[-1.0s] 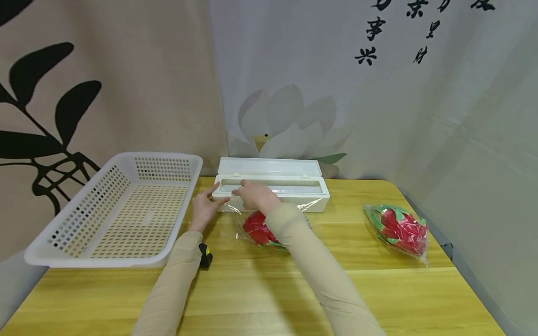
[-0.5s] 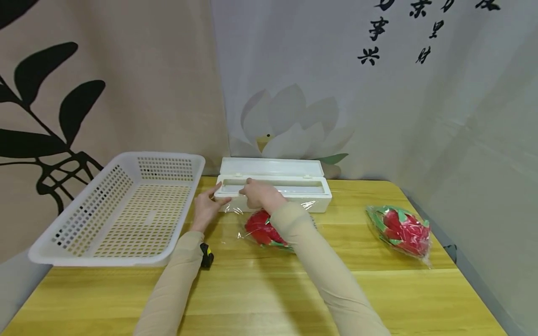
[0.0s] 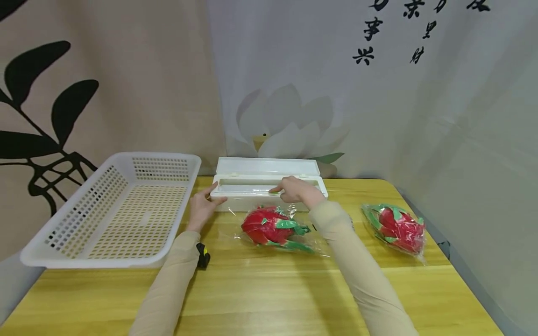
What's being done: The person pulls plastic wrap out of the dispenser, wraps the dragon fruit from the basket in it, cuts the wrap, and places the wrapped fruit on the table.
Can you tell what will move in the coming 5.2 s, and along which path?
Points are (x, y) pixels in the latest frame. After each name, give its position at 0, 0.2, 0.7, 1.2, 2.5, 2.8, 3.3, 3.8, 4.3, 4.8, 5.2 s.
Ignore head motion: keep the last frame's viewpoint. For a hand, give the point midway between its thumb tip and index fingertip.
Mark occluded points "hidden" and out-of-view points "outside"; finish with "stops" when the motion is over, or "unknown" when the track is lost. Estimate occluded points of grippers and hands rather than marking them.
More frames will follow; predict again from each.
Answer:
small green slide cutter: hidden (288, 192) (301, 193) (314, 193) hidden (324, 192) stops
left hand: (217, 189) (218, 189) (217, 189) (218, 190) (223, 199) (225, 204) (229, 214) (237, 228) (238, 222) stops
right hand: (273, 194) (287, 194) (299, 198) (308, 197) (312, 201) (313, 207) (308, 225) (302, 230) (294, 221) (293, 227) (295, 225)

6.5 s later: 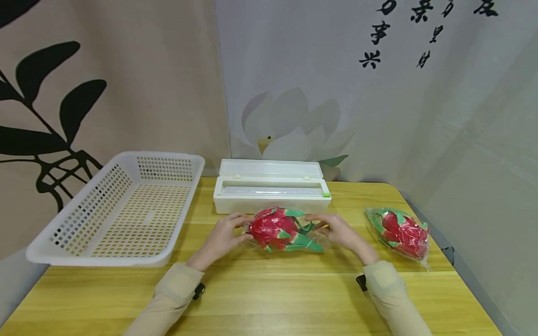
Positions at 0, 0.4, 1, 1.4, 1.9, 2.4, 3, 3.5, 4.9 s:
right hand: (305, 225) (304, 224) (298, 222) (297, 228) (297, 229) (300, 231) (300, 231) (302, 231) (291, 232)

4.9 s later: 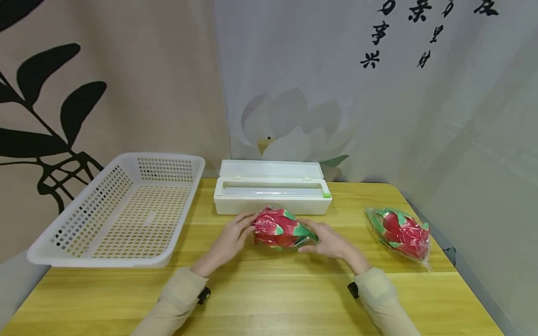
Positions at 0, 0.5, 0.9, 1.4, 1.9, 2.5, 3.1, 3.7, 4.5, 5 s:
red dragon fruit with green tips: (280, 229) (278, 229) (277, 228) (275, 230) (277, 231) (276, 231) (275, 235) (274, 235) (274, 235) (274, 239)
clear plastic wrap sheet: (282, 229) (280, 229) (279, 228) (277, 230) (278, 231) (278, 231) (276, 236) stops
left hand: (251, 220) (251, 222) (257, 225) (253, 225) (259, 223) (257, 223) (253, 223) (261, 230) stops
right hand: (291, 233) (290, 231) (288, 228) (288, 227) (289, 232) (290, 230) (292, 229) (278, 233) stops

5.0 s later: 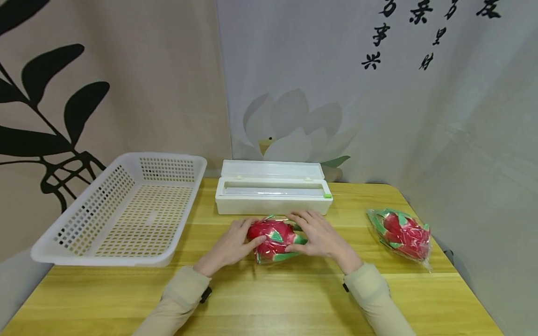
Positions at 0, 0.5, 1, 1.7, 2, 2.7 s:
right hand: (281, 233) (287, 232) stops

